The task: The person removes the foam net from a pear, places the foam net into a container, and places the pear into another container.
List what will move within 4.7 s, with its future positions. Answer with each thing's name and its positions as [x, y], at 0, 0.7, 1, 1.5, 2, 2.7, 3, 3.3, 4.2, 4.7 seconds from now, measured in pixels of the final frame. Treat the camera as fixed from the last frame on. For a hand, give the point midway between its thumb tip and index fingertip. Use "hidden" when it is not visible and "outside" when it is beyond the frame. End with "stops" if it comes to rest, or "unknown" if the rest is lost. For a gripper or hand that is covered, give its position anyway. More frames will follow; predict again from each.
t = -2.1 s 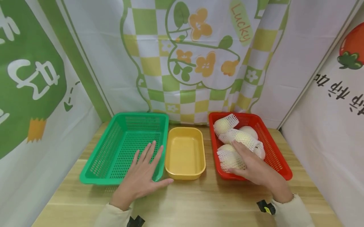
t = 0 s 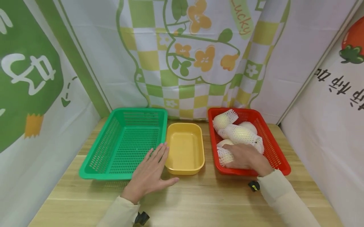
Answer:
yellow-green pear: [226, 151] [228, 152] [228, 148] [222, 141] [208, 156] [195, 178] [191, 184] [187, 188] [185, 189] [181, 192]
white foam net: [225, 154] [226, 153] [225, 148] [219, 141] [205, 156] [192, 179] [188, 184] [184, 188] [185, 189] [185, 191]
right hand: [218, 156] [217, 150] [217, 149] [211, 141] [197, 157] [186, 178] [181, 184] [177, 187] [175, 190] [178, 194]

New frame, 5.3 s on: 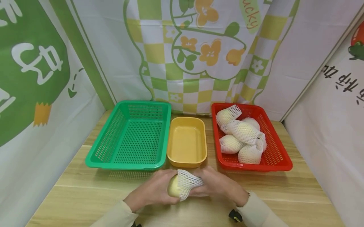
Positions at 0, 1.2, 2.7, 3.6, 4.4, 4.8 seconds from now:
white foam net: [188, 183] [214, 182] [183, 152] [186, 149] stops
right hand: [184, 187] [208, 183] [180, 154] [182, 137] [206, 154] unknown

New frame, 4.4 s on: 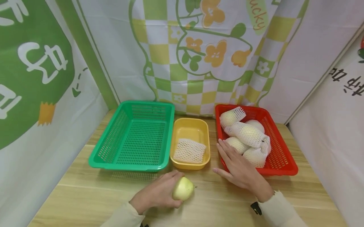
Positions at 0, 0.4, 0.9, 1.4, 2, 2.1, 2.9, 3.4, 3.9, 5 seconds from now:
yellow-green pear: [183, 189] [182, 190] [165, 156] [152, 149] [154, 155] stops
left hand: [178, 187] [177, 189] [166, 157] [150, 148] [153, 155] [152, 156] [156, 145] [172, 155] [173, 157] unknown

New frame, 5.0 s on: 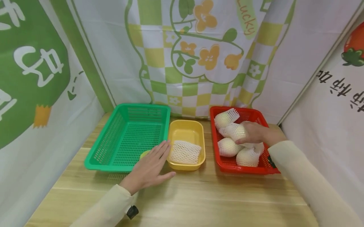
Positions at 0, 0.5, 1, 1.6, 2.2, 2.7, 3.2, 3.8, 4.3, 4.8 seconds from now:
yellow-green pear: [242, 134] [240, 134] [237, 130] [226, 134] [209, 161] [197, 182] stops
white foam net: [237, 132] [235, 133] [232, 129] [221, 133] [203, 161] [192, 182] [190, 185] [192, 184] stops
right hand: [231, 133] [232, 134] [231, 129] [218, 134] [201, 159] [192, 180] stops

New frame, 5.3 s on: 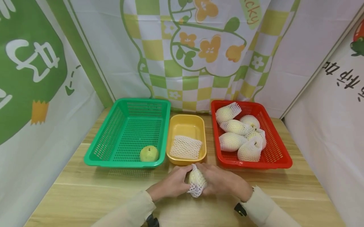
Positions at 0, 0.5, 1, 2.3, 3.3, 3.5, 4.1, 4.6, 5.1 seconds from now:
yellow-green pear: [196, 180] [190, 180] [190, 179] [181, 180] stops
white foam net: [196, 181] [193, 181] [194, 181] [204, 160] [181, 135] [179, 134] [180, 142] [185, 143] [185, 143]
left hand: [188, 175] [181, 176] [185, 176] [178, 178] stops
right hand: [188, 178] [189, 181] [188, 181] [201, 159] [185, 134] [183, 134] [174, 146] [175, 145] [193, 145]

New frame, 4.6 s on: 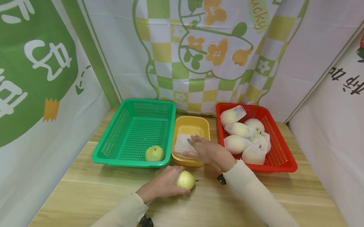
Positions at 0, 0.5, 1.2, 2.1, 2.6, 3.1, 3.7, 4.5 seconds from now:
yellow-green pear: [185, 181] [185, 181] [185, 181] [183, 177] [152, 147] [137, 145] [137, 153] [140, 152]
left hand: [182, 178] [182, 179] [182, 180] [183, 176] [154, 145] [137, 141] [135, 149] [150, 142]
right hand: [180, 145] [198, 146] [208, 151] stops

